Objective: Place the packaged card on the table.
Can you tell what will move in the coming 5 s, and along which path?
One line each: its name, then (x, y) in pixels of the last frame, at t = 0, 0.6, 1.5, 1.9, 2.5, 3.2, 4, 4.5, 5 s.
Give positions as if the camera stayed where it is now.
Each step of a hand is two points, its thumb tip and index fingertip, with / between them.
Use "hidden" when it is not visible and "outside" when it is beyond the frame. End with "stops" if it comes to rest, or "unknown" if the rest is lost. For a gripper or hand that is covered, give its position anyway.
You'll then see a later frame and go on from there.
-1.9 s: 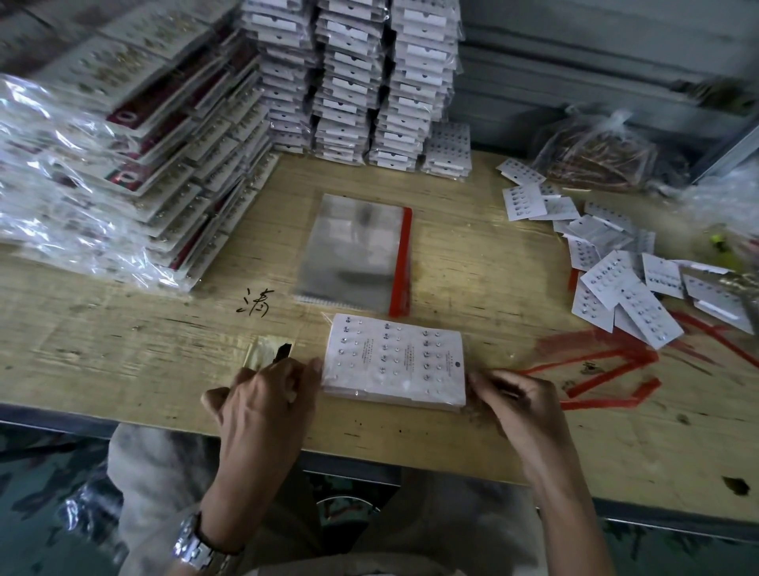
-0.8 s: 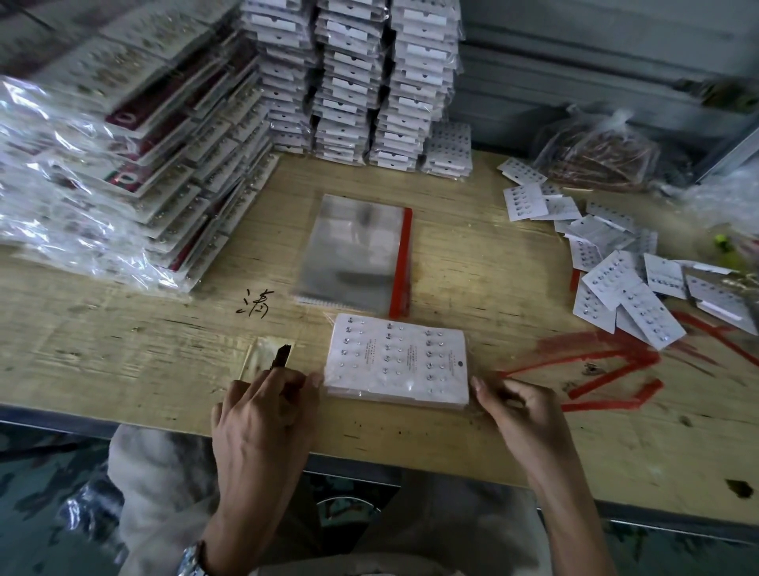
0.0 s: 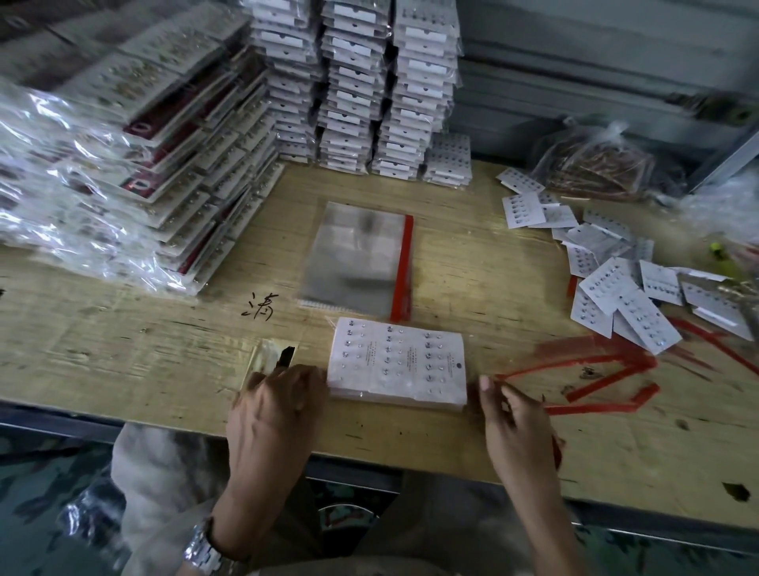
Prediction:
plastic-wrapped pack of earring cards: (397, 362) (409, 339) (399, 330) (406, 335) (395, 344) (398, 340) (399, 343) (393, 339) (397, 344)
left hand: (317, 372)/(318, 392) (323, 356)/(343, 347) (393, 376)/(341, 340) (393, 375)/(343, 339) (374, 372)/(339, 349) (378, 368)/(337, 347) (374, 372)/(337, 352) (368, 370)/(331, 347) (375, 375)/(332, 348)
right hand: (478, 377)/(470, 403) (485, 376)/(472, 349) (420, 365)/(456, 337) (404, 366)/(463, 336) (408, 374)/(449, 351) (409, 365)/(448, 353) (406, 364)/(448, 352) (399, 380)/(441, 347) (408, 372)/(448, 360)

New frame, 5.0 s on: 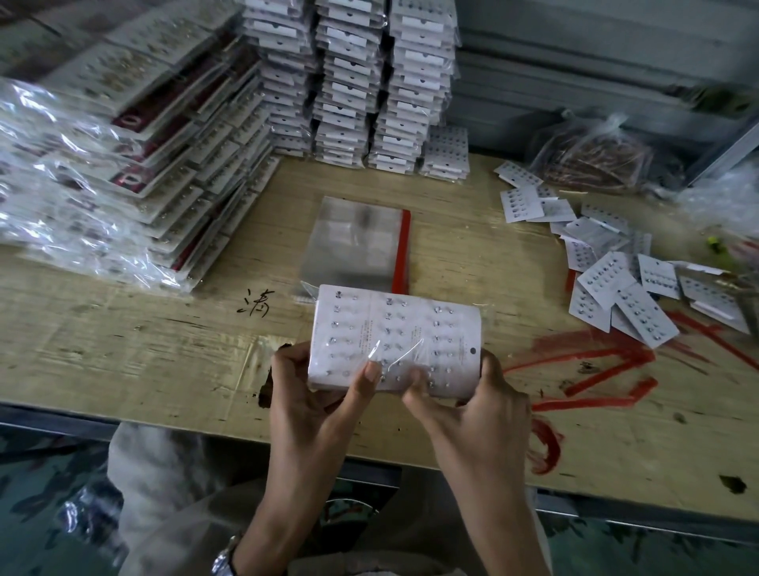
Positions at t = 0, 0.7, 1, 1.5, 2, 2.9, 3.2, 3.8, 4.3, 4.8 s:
plastic-wrapped pack of earring cards: (395, 341) (391, 336) (389, 334) (389, 330) (402, 336) (411, 338) (402, 341) (409, 352) (418, 359) (405, 332)
left hand: (373, 372)/(330, 345) (338, 344)/(333, 341) (361, 346)/(335, 334) (361, 343)/(331, 341) (299, 317)/(341, 327) (342, 317)/(360, 320) (337, 323)/(349, 317) (360, 365)/(350, 315) (358, 372)/(340, 318) (357, 344)/(353, 322)
right hand: (407, 369)/(446, 356) (448, 354)/(445, 349) (484, 340)/(449, 342) (419, 355)/(432, 347) (420, 384)/(473, 299) (482, 338)/(465, 317) (476, 332)/(446, 326) (465, 389)/(464, 337) (475, 374)/(482, 335) (489, 349)/(513, 277)

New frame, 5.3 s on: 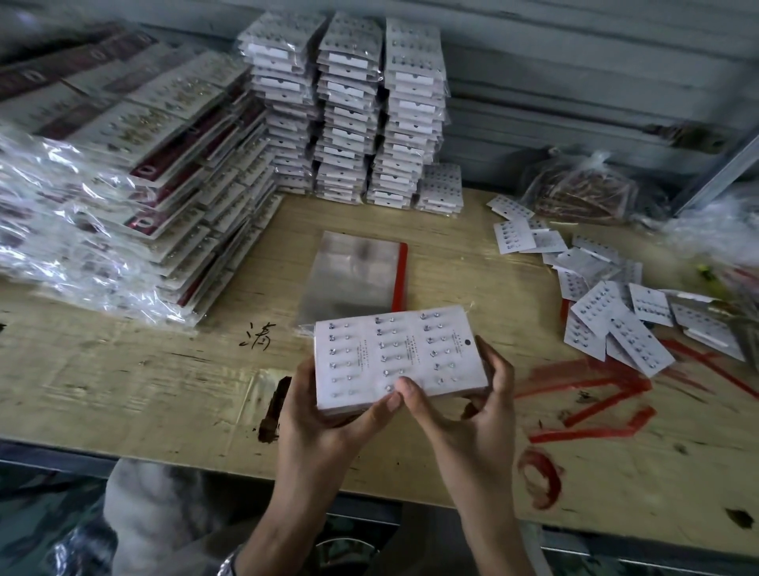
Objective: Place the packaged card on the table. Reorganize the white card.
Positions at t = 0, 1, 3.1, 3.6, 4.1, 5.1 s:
plastic-wrapped pack of earring cards: (398, 357) (412, 351) (449, 164) stops
white earring card: (514, 236) (514, 236) hidden (511, 233) (507, 230) (405, 318)
left hand: (400, 402)/(359, 350) (366, 376)/(370, 337) unknown
right hand: (399, 388)/(463, 337) (486, 366)/(484, 351) (477, 171)/(469, 190) (513, 229)/(528, 229) (524, 231)/(525, 223) (416, 339)/(410, 323)

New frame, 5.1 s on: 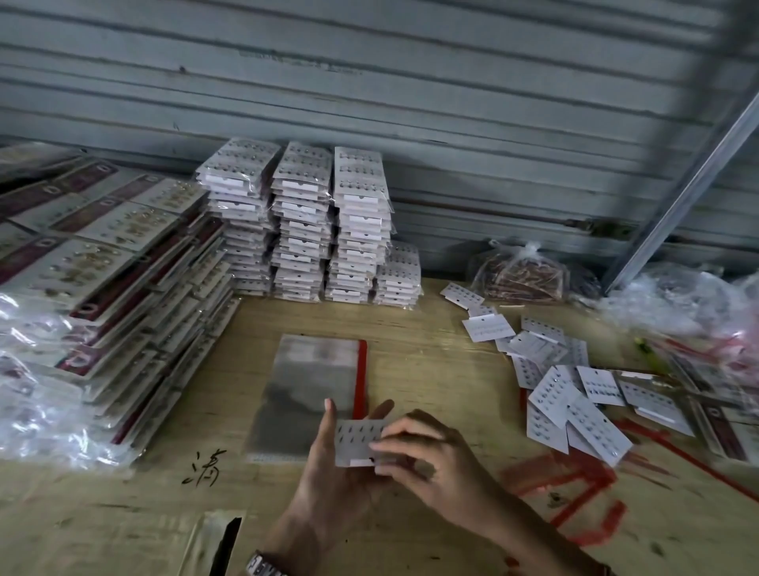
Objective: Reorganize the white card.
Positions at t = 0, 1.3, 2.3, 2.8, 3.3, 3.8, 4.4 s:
white earring card: (487, 328) (479, 316) (364, 438) (371, 445) (375, 454) (373, 461) (339, 474)
white earring card: (547, 429) (547, 429) (547, 429) (547, 429) (545, 422) (495, 408) (385, 456)
left hand: (331, 398)/(396, 411) (326, 398)/(381, 405) (319, 395)/(387, 398) (346, 397)/(391, 401) (348, 401)/(395, 416) (351, 409)/(391, 421) (318, 414)/(387, 423)
right hand: (376, 461)/(369, 441) (484, 330)/(479, 312) (400, 449)/(394, 439) (424, 431)/(432, 458) (553, 459)/(553, 442) (526, 404)/(527, 398) (416, 435)/(416, 433)

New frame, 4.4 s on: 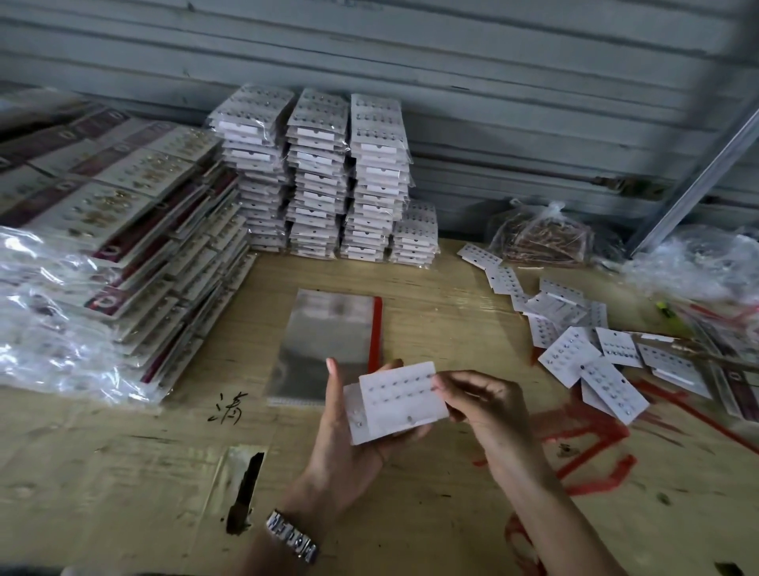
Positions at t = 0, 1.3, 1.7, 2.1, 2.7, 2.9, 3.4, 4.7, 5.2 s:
white earring card: (402, 398) (390, 416) (396, 424) (395, 424) (392, 421) (388, 420) (381, 419) (373, 437) hidden
white earring card: (568, 356) (568, 356) (568, 356) (566, 352) (467, 384) (459, 397) (462, 398) (394, 399) (381, 419)
left hand: (336, 360)/(402, 373) (364, 365)/(415, 391) (381, 379)/(427, 401) (366, 374)/(420, 386) (365, 378)/(414, 380) (358, 378)/(411, 383) (350, 373)/(405, 384) (358, 381)/(398, 364) (364, 369)/(404, 380)
right hand: (432, 382)/(432, 380) (363, 462)/(373, 346) (419, 390)/(420, 338) (539, 370)/(583, 327) (440, 383)/(486, 348) (437, 384)/(480, 360) (464, 413)/(459, 357) (365, 412)/(399, 376) (361, 430)/(395, 356)

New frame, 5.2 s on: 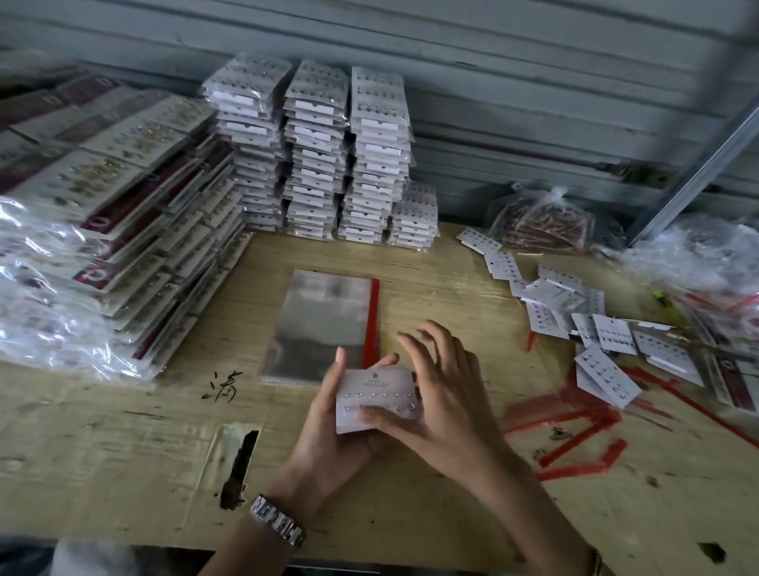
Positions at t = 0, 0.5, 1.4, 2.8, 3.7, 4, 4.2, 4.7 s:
white earring card: (377, 398) (386, 405) (388, 411) (396, 442) (405, 426) (410, 414) (413, 412) (415, 406)
left hand: (360, 349)/(400, 362) (340, 348)/(412, 382) (355, 352)/(414, 380) (402, 463)/(398, 376) (385, 425)/(379, 377) (353, 377)/(345, 361) (357, 374)/(343, 372) (350, 372)/(340, 380)
right hand: (357, 410)/(392, 337) (373, 443)/(369, 351) (369, 454)/(367, 355) (391, 433)/(382, 409) (404, 438)/(401, 404) (416, 415)/(413, 391) (420, 416)/(418, 387) (423, 413)/(421, 383)

